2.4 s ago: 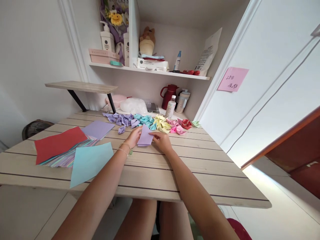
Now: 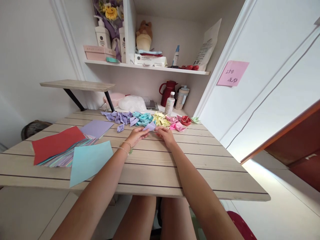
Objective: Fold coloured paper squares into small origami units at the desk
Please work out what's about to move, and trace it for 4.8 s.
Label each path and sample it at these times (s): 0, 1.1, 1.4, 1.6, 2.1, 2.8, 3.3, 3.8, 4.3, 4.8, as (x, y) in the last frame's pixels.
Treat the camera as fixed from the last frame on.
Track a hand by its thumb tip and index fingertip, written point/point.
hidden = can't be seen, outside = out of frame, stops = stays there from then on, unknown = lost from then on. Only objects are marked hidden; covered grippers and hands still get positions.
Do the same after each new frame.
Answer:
left hand: (150, 131)/(150, 130) (151, 131)/(152, 131) (151, 131)/(152, 133) (152, 133)/(153, 133) (152, 133)/(152, 133) (151, 130)/(151, 133) (151, 132)/(151, 134) stops
right hand: (157, 129)/(156, 129) (154, 130)/(156, 135) (152, 133)/(153, 138) (152, 133)/(153, 138) (152, 134)/(153, 138) (152, 133)/(154, 137) (153, 133)/(154, 138) stops

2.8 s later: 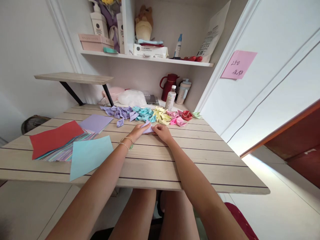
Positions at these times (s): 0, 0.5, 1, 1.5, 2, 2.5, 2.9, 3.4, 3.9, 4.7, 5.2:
small lavender origami paper: (147, 127) (147, 127) (148, 126) (148, 126) (148, 127) (148, 127) (148, 127) (149, 126) (149, 125) (148, 124) (152, 121)
left hand: (150, 125)/(151, 128) (151, 127)/(151, 129) (154, 129)/(152, 130) (154, 129)/(152, 131) (154, 129)/(152, 131) (154, 129)/(151, 131) (153, 128)/(151, 131) (149, 127)/(149, 127) (150, 125)/(150, 125) (147, 123)/(149, 120) (150, 126)/(150, 124)
right hand: (152, 128)/(154, 132) (152, 128)/(154, 133) (153, 129)/(154, 133) (153, 129)/(155, 133) (154, 129)/(155, 134) (154, 129)/(155, 133) (154, 128)/(155, 133) (154, 124)/(155, 126) (155, 125)/(155, 126) (152, 129)/(153, 129) (156, 125)/(159, 122)

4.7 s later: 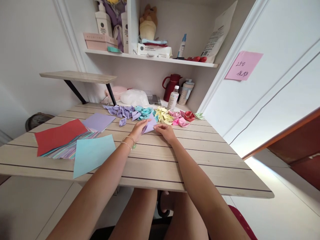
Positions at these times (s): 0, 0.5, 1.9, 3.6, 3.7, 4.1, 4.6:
small lavender origami paper: (150, 124) (155, 121) (152, 123) (155, 127) (155, 127) (156, 128) (157, 130)
left hand: (150, 123)/(152, 120) (153, 126)/(153, 123) (157, 131)/(154, 127) (157, 131)/(154, 122) (157, 130)/(154, 123) (155, 131)/(157, 124) (154, 130)/(156, 124)
right hand: (155, 128)/(155, 128) (159, 125)/(162, 122) (157, 125)/(156, 126) (154, 125)/(153, 120) (156, 124)/(154, 122) (157, 127)/(154, 128) (159, 128)/(157, 124)

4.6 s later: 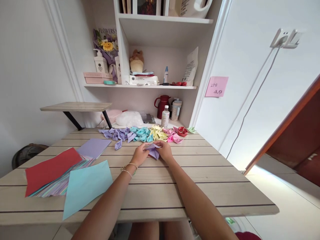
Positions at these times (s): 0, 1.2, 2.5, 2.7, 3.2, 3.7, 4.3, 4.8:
left hand: (150, 151)/(152, 145) (147, 149)/(150, 142) (153, 152)/(151, 147) (151, 148)/(151, 150) (150, 148)/(150, 150) (151, 146)/(150, 148) stops
right hand: (155, 148)/(153, 144) (154, 148)/(151, 143) (153, 144)/(156, 148) (153, 144)/(154, 149) (153, 145)/(155, 152) (153, 144)/(153, 148) (151, 153)/(148, 145) (153, 146)/(150, 145)

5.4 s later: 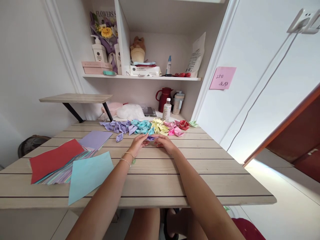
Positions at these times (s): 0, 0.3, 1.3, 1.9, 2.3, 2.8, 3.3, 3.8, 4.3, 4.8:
left hand: (149, 136)/(148, 138) (150, 138)/(150, 138) (151, 139)/(150, 138) (149, 138)/(149, 137) (148, 137)/(149, 139) (151, 139)/(151, 141) (151, 140)/(150, 140) stops
right hand: (155, 140)/(152, 138) (156, 139)/(152, 138) (155, 139)/(153, 138) (157, 140)/(155, 138) (156, 141)/(154, 137) (154, 140)/(155, 141) (157, 137)/(158, 139) (156, 138)/(159, 135) (156, 136)/(157, 138) (155, 137)/(157, 134)

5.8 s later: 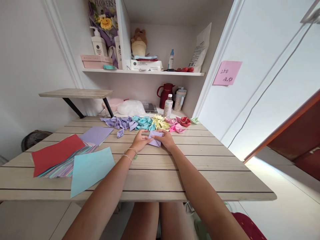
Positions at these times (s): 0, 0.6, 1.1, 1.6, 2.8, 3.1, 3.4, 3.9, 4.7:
small lavender origami paper: (155, 138) (149, 131) (149, 128) (152, 128) (151, 134) (152, 133) stops
left hand: (154, 140)/(148, 132) (149, 134)/(143, 128) (150, 133)/(149, 134) (149, 132)/(146, 128) (148, 133)/(147, 134) (149, 133)/(148, 135) (150, 135)/(148, 133) (152, 137)/(150, 135) (152, 137)/(149, 137)

